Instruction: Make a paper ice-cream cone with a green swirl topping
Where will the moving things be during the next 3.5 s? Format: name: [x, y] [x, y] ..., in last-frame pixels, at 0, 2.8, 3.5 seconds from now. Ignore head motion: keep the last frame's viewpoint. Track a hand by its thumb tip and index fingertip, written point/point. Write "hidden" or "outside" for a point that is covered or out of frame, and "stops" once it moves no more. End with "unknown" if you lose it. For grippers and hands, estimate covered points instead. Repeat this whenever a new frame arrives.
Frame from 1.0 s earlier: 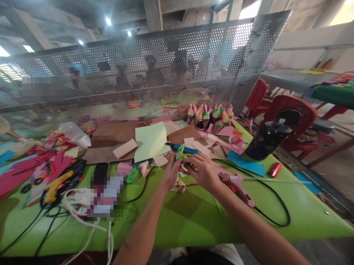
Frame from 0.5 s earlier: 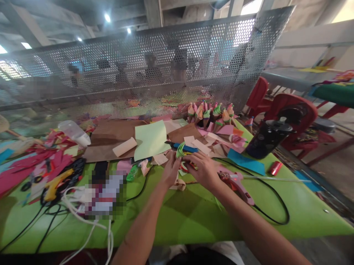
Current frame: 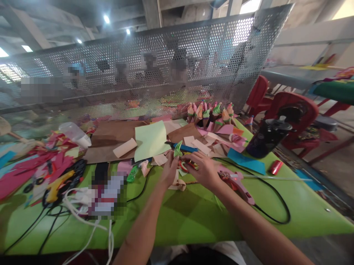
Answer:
pink hot glue gun: [233, 181] [210, 164] [207, 161]
right hand: [186, 163]/[179, 160] [210, 173]/[220, 182] [208, 171]/[208, 174]

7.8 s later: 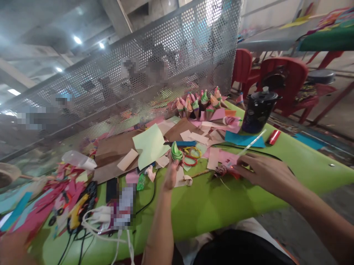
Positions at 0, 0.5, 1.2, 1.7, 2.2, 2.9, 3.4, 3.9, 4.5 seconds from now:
paper ice-cream cone with green swirl: [176, 154] [178, 154] [181, 154] stops
pink hot glue gun: [230, 169] [232, 158] stops
right hand: [232, 166]/[237, 169] [189, 158]/[185, 161] stops

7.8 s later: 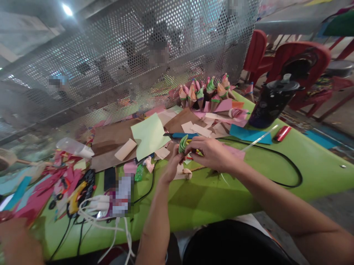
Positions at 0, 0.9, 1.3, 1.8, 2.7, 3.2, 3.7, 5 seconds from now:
paper ice-cream cone with green swirl: [184, 146] [172, 143] [170, 143] [168, 144] [174, 145] stops
thin wooden pencil: [201, 169] [202, 165] [201, 158] [204, 152] [195, 145] stops
left hand: [182, 154]/[184, 151] [173, 149]/[174, 149] [170, 149]/[172, 150] [169, 148]/[172, 150] [175, 151]/[175, 150] [174, 151]/[175, 149] [175, 152]/[176, 150] [176, 152]/[177, 147]
right hand: [193, 153]/[186, 156] [208, 165]/[204, 166] [204, 157]/[202, 158] [209, 165]/[202, 155] [197, 146]/[192, 146] [194, 146]/[191, 146] [192, 144]/[190, 147] [194, 142]/[193, 148]

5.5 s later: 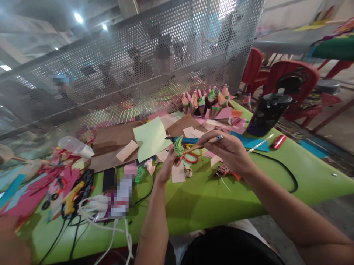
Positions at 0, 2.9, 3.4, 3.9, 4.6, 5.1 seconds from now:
right hand: [203, 143]/[198, 147] [199, 150]/[194, 152] [199, 150]/[194, 153] [204, 147]/[198, 148] [202, 149]/[197, 150] [204, 147]/[199, 148]

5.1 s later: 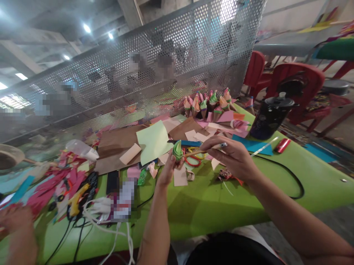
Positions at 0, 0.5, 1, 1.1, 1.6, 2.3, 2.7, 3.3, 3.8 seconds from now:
thin wooden pencil: [204, 150] [202, 152] [202, 152] [202, 152] [203, 151] [206, 151] [216, 145] [214, 141] [211, 148]
left hand: [175, 154]/[181, 155] [178, 157]/[181, 152] [177, 155]/[182, 154] [177, 155]/[182, 154] [177, 155]/[184, 155] [179, 156]/[183, 155] [173, 153]/[182, 156] [185, 159]/[181, 153] [184, 155]/[182, 151]
right hand: [205, 151]/[200, 152] [204, 154]/[198, 155] [202, 152]/[198, 154] [202, 152]/[198, 154] [203, 151]/[200, 153] [208, 150]/[203, 152] [222, 140]/[218, 143] [213, 143]/[209, 142] [205, 150]/[205, 152]

